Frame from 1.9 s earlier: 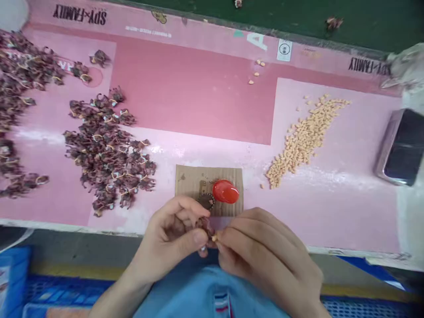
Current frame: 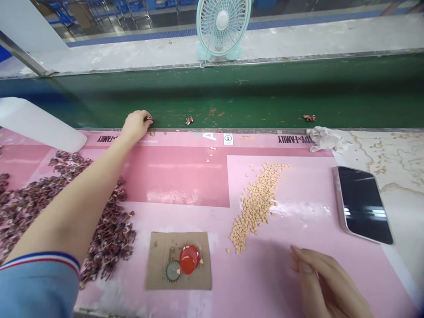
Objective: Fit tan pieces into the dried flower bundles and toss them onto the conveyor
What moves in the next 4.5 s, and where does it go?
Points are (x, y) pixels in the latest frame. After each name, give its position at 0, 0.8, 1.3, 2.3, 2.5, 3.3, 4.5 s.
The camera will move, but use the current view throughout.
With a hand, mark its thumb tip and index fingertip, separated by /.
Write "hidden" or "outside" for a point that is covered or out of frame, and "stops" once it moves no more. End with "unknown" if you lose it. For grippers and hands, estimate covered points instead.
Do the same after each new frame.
maroon flower bundle: (148, 119) (108, 246) outside (147, 296) (148, 293) hidden (163, 306)
small tan piece: hidden (259, 220) outside (194, 268) (195, 267) (166, 303) (168, 305)
left hand: (155, 120)/(151, 115) (121, 226)/(136, 221) (156, 299)/(162, 314) (152, 293)/(161, 286) (146, 288)/(163, 276) unknown
right hand: (298, 262)/(289, 258) (274, 227)/(264, 230) (187, 311)/outside (202, 263)/(195, 275) (203, 263)/(196, 274) (176, 294)/(167, 313) outside

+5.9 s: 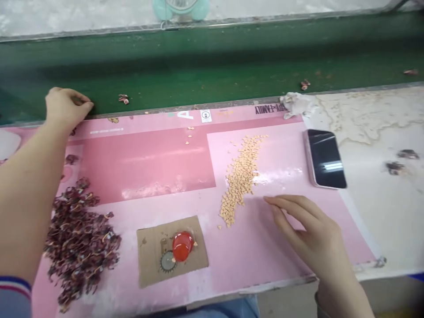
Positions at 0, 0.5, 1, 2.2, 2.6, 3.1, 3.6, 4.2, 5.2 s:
maroon flower bundle: (82, 102) (63, 126) hidden (167, 292) (169, 297) (146, 300) (144, 275) (172, 286) (183, 281)
small tan piece: hidden (251, 191) (169, 308) (165, 301) (167, 305) (188, 261) (191, 252) (171, 294) (170, 290)
left hand: (97, 99)/(94, 105) (92, 125)/(75, 118) (165, 301)/(171, 303) (156, 292)/(160, 310) (159, 296)/(160, 316) (149, 284)/(151, 289) (130, 288)/(126, 276) (154, 288)/(154, 295) (150, 304)/(156, 296)
right hand: (273, 207)/(263, 205) (260, 190)/(256, 198) (176, 300)/outside (177, 293)/(163, 307) (175, 295)/(168, 313) (195, 259)/(187, 271) (199, 249)/(189, 263) (181, 283)/(171, 307) (187, 290)/(172, 292)

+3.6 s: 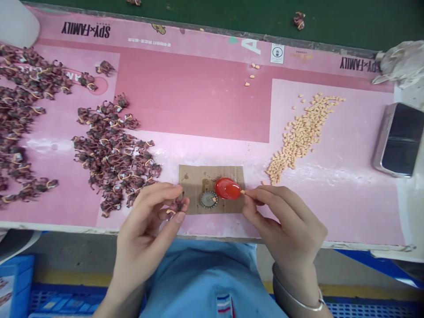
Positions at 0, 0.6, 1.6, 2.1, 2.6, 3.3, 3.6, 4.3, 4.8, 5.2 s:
maroon flower bundle: (175, 208) (199, 223) (214, 220) outside outside stops
maroon flower bundle: (134, 2) (134, 2) (134, 2) (134, 2) outside (175, 68) (152, 213) (216, 227) (209, 229) (207, 208)
small tan piece: (242, 192) (230, 219) (226, 217) hidden hidden hidden hidden hidden hidden hidden
small tan piece: hidden hidden hidden hidden hidden hidden hidden (236, 227) (226, 225) (244, 192)
left hand: (176, 209)/(181, 194) (196, 216)/(203, 219) (207, 223)/(208, 219) (166, 10)/outside (231, 14)/(221, 16) (157, 56)/(157, 93) (192, 183)/(183, 152) (223, 220)/(229, 237) (214, 221)/(221, 236) (204, 213)/(218, 192)
right hand: (250, 191)/(244, 199) (237, 213)/(235, 228) (245, 220)/(230, 218) unknown

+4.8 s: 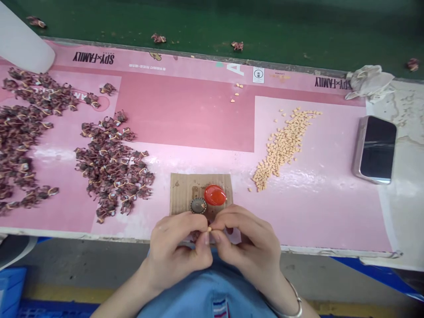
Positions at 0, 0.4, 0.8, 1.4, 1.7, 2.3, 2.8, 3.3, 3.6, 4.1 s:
maroon flower bundle: (197, 235) (196, 214) (185, 209) (198, 223) (200, 226) (198, 185) (177, 44) (194, 44) stops
maroon flower bundle: (158, 38) (158, 38) (158, 38) (158, 38) (158, 38) (158, 38) (158, 38) outside hidden hidden
maroon flower bundle: (36, 21) (36, 21) (36, 21) (36, 21) (36, 21) (36, 21) (36, 21) (36, 21) outside (155, 41)
small tan piece: (209, 229) (228, 199) (226, 198) (216, 219) (208, 218) hidden hidden hidden hidden hidden
left hand: (199, 225)/(203, 239) (191, 218)/(201, 198) (180, 209)/(186, 210) (192, 223)/(191, 226) (195, 225)/(195, 236) (190, 185)/(196, 183) (187, 17)/(179, 5) (240, 40)/(236, 35) (156, 19)/(149, 21) (146, 64)/(143, 67)
right hand: (210, 224)/(212, 234) (237, 198)/(233, 206) (235, 196)/(231, 204) (222, 215)/(222, 228) (215, 212)/(213, 227) (263, 203)/(249, 194) (308, 203)/(298, 199) unknown

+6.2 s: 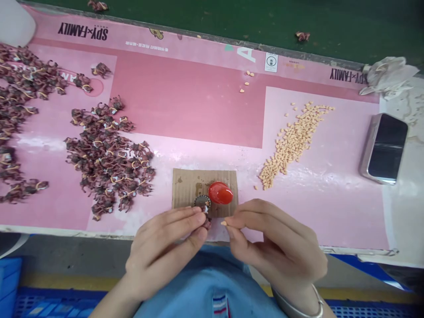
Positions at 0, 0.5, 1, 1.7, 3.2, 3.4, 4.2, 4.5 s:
maroon flower bundle: (205, 217) hidden hidden outside (311, 14) stops
maroon flower bundle: (98, 5) (98, 5) (98, 5) hidden hidden (169, 211) (219, 234) (196, 224)
small tan piece: (224, 223) (211, 216) hidden hidden hidden hidden hidden hidden
small tan piece: hidden hidden hidden hidden (280, 206) (281, 206) (223, 240) (237, 206)
right hand: (233, 215)/(227, 230) (220, 217)/(209, 221) (304, 160)/(318, 126) (275, 199)/(285, 163) (292, 210)/(281, 208) (292, 210)/(283, 211) (234, 232)/(225, 246) (244, 205)/(238, 214)

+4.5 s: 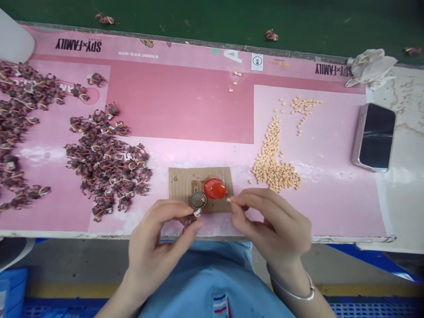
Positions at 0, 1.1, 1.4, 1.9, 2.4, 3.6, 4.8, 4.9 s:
maroon flower bundle: (189, 217) (201, 227) (202, 229) (181, 169) (139, 5) (215, 12) stops
maroon flower bundle: (105, 19) (105, 19) (105, 19) (105, 19) (105, 19) (155, 167) (194, 208) (194, 208)
small tan piece: (229, 200) (212, 224) (206, 227) hidden hidden hidden hidden hidden
small tan piece: hidden hidden hidden hidden hidden (298, 184) (227, 192) (228, 191)
left hand: (190, 217)/(191, 212) (192, 229)/(200, 250) (189, 231)/(196, 254) (160, 169)/(184, 166) (148, 4)/outside (152, 177)/(177, 176) (185, 211)/(202, 202) (185, 212)/(194, 199)
right hand: (235, 198)/(229, 207) (221, 217)/(216, 231) (219, 229)/(204, 229) (268, 205)/(251, 202) (336, 203)/(328, 200) (301, 186)/(294, 191) (237, 190)/(230, 197) (236, 189)/(230, 196)

